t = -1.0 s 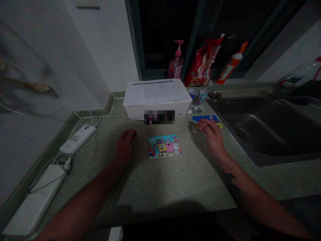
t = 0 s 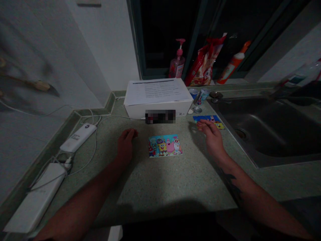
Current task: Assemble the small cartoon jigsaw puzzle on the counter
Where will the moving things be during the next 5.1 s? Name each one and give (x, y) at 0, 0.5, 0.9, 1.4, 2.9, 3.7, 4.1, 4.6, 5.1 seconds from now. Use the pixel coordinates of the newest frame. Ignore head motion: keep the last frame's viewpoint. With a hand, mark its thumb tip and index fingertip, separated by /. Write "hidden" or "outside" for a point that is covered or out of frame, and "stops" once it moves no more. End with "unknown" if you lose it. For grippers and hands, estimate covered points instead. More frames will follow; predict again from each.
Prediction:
turquoise SpongeBob jigsaw puzzle: (165, 146) (165, 146) (165, 146) (166, 145) (168, 142) (176, 139) (185, 134) (206, 124) (209, 122)
dark blue SpongeBob jigsaw puzzle: (209, 122) (209, 122) (209, 122) (209, 122) (203, 166) (187, 173) (195, 168) stops
left hand: (134, 130)/(135, 132) (134, 130)/(135, 132) (134, 130)/(136, 132) (160, 158)/(163, 145) (162, 153)/(165, 144) (184, 182)/(186, 178) (188, 197)/(193, 182) stops
right hand: (202, 123)/(200, 121) (201, 124)/(200, 122) (200, 124)/(199, 122) (181, 139)/(178, 133) (191, 177)/(191, 160) (178, 151)/(173, 142) (182, 147)/(180, 136) (203, 131)/(202, 126) (205, 129)/(204, 124)

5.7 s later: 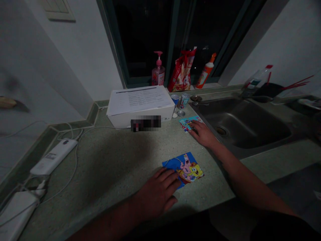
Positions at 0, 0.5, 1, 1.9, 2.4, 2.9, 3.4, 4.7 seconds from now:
dark blue SpongeBob jigsaw puzzle: (183, 170) (167, 160) (158, 159) (155, 158) stops
left hand: (178, 203)/(183, 183) (160, 183)/(164, 172) (151, 168)/(153, 159) (148, 172)/(153, 160) (142, 158)/(145, 150) (143, 156)/(146, 149) (143, 157)/(146, 149) (140, 155)/(145, 150)
right hand: (190, 130)/(188, 125) (176, 143)/(172, 136) (163, 151)/(158, 144) (163, 151)/(159, 145) (163, 151)/(160, 146) (164, 149)/(161, 146) (164, 149)/(162, 146) (164, 148)/(163, 149)

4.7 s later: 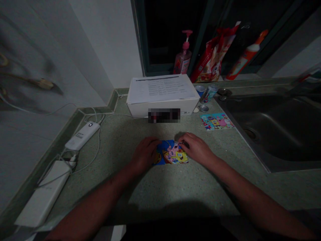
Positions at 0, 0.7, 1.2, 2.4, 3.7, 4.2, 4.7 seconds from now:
left hand: (155, 146)/(161, 142) (153, 144)/(160, 141) (157, 146)/(162, 142) (163, 148)/(164, 141) (160, 143)/(164, 142) stops
right hand: (181, 143)/(179, 144) (181, 141)/(176, 137) (171, 147)/(167, 141) (171, 146)/(165, 140) (171, 141)/(165, 140) (171, 141)/(165, 138) (168, 143)/(164, 141)

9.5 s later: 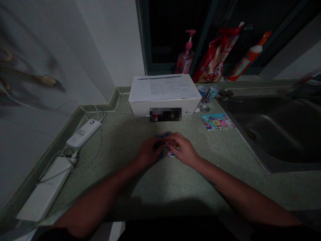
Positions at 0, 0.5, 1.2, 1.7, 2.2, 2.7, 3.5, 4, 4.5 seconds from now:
left hand: (163, 145)/(165, 143) (162, 143)/(163, 141) (167, 157)/(170, 148) (167, 157)/(170, 147) (166, 157)/(170, 146) (167, 158)/(172, 151) stops
right hand: (169, 144)/(164, 141) (169, 143)/(164, 139) (175, 153)/(171, 136) (178, 152)/(170, 136) (177, 152)/(171, 138) (184, 140)/(178, 136) (182, 136)/(180, 130) (181, 140)/(177, 136) (180, 139)/(176, 133)

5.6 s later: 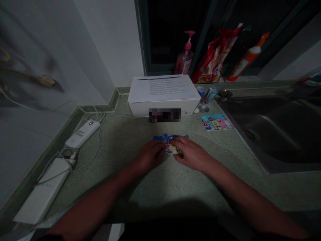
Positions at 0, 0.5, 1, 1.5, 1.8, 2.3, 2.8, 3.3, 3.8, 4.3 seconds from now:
right hand: (176, 154)/(167, 144) (177, 148)/(171, 145) (177, 142)/(172, 140) (170, 147)/(166, 142) stops

